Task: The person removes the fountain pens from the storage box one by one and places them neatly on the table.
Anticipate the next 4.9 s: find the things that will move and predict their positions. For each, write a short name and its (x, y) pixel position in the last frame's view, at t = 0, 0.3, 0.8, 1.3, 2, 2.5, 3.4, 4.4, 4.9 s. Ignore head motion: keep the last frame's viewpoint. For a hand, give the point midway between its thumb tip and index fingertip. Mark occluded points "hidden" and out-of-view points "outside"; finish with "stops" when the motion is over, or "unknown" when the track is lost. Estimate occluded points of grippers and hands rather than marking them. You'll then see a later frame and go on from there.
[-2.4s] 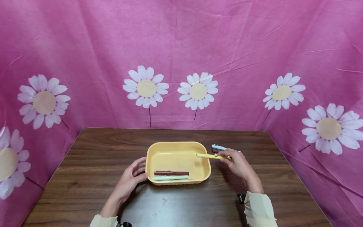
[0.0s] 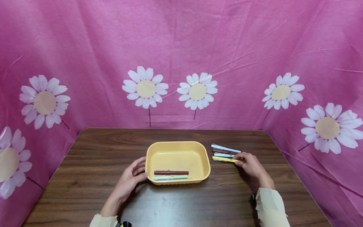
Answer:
right hand: (239, 163) (239, 163) (239, 162) (237, 158) (222, 151) (207, 156) (188, 160) (178, 170) (179, 175)

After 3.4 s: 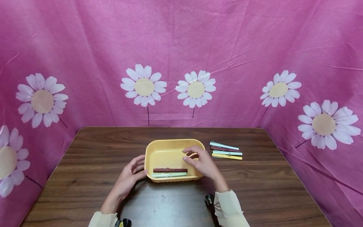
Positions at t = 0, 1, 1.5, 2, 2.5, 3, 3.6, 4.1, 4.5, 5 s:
dark red fountain pen: (171, 170) (171, 170) (170, 170) (170, 168) (171, 163) (176, 158) (184, 156) (188, 157) (194, 158) (199, 158)
right hand: (186, 157) (177, 167) (178, 173) (177, 172) (177, 167) (184, 163) (192, 160) (196, 161) (202, 160) (207, 162)

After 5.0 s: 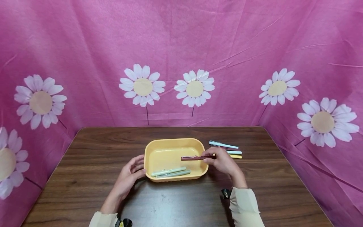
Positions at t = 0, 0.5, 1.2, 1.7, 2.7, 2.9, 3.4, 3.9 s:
dark red fountain pen: (199, 158) (205, 158) (208, 156) (212, 156) (218, 154) (221, 154) (224, 156) (226, 158)
right hand: (206, 161) (212, 161) (217, 161) (219, 160) (225, 157) (228, 157) (232, 159) (235, 160)

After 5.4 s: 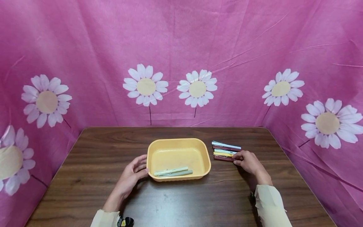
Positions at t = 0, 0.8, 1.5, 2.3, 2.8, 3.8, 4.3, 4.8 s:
right hand: (238, 162) (238, 157) (220, 152) (201, 156) (192, 159) (177, 165) (174, 170) (173, 174)

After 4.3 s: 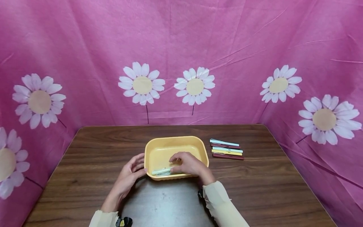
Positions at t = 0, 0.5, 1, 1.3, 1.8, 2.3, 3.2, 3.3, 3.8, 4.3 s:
pale green fountain pen: (166, 170) (168, 170) (168, 168) (169, 165) (172, 160) (177, 159) (190, 154) (192, 154) (199, 154) (205, 154)
right hand: (172, 169) (171, 173) (172, 172) (171, 168) (175, 162) (179, 161) (194, 157) (195, 157) (203, 156) (208, 157)

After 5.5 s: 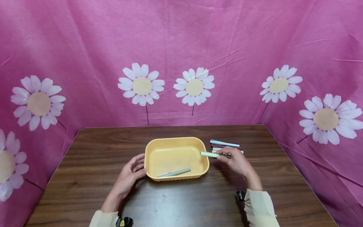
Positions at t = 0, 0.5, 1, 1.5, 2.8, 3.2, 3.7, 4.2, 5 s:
pale green fountain pen: (217, 155) (221, 155) (226, 156) (227, 159) (226, 159) (230, 160) stops
right hand: (220, 158) (227, 158) (231, 159) (231, 161) (231, 159) (224, 152) (206, 152) (191, 157) (172, 174)

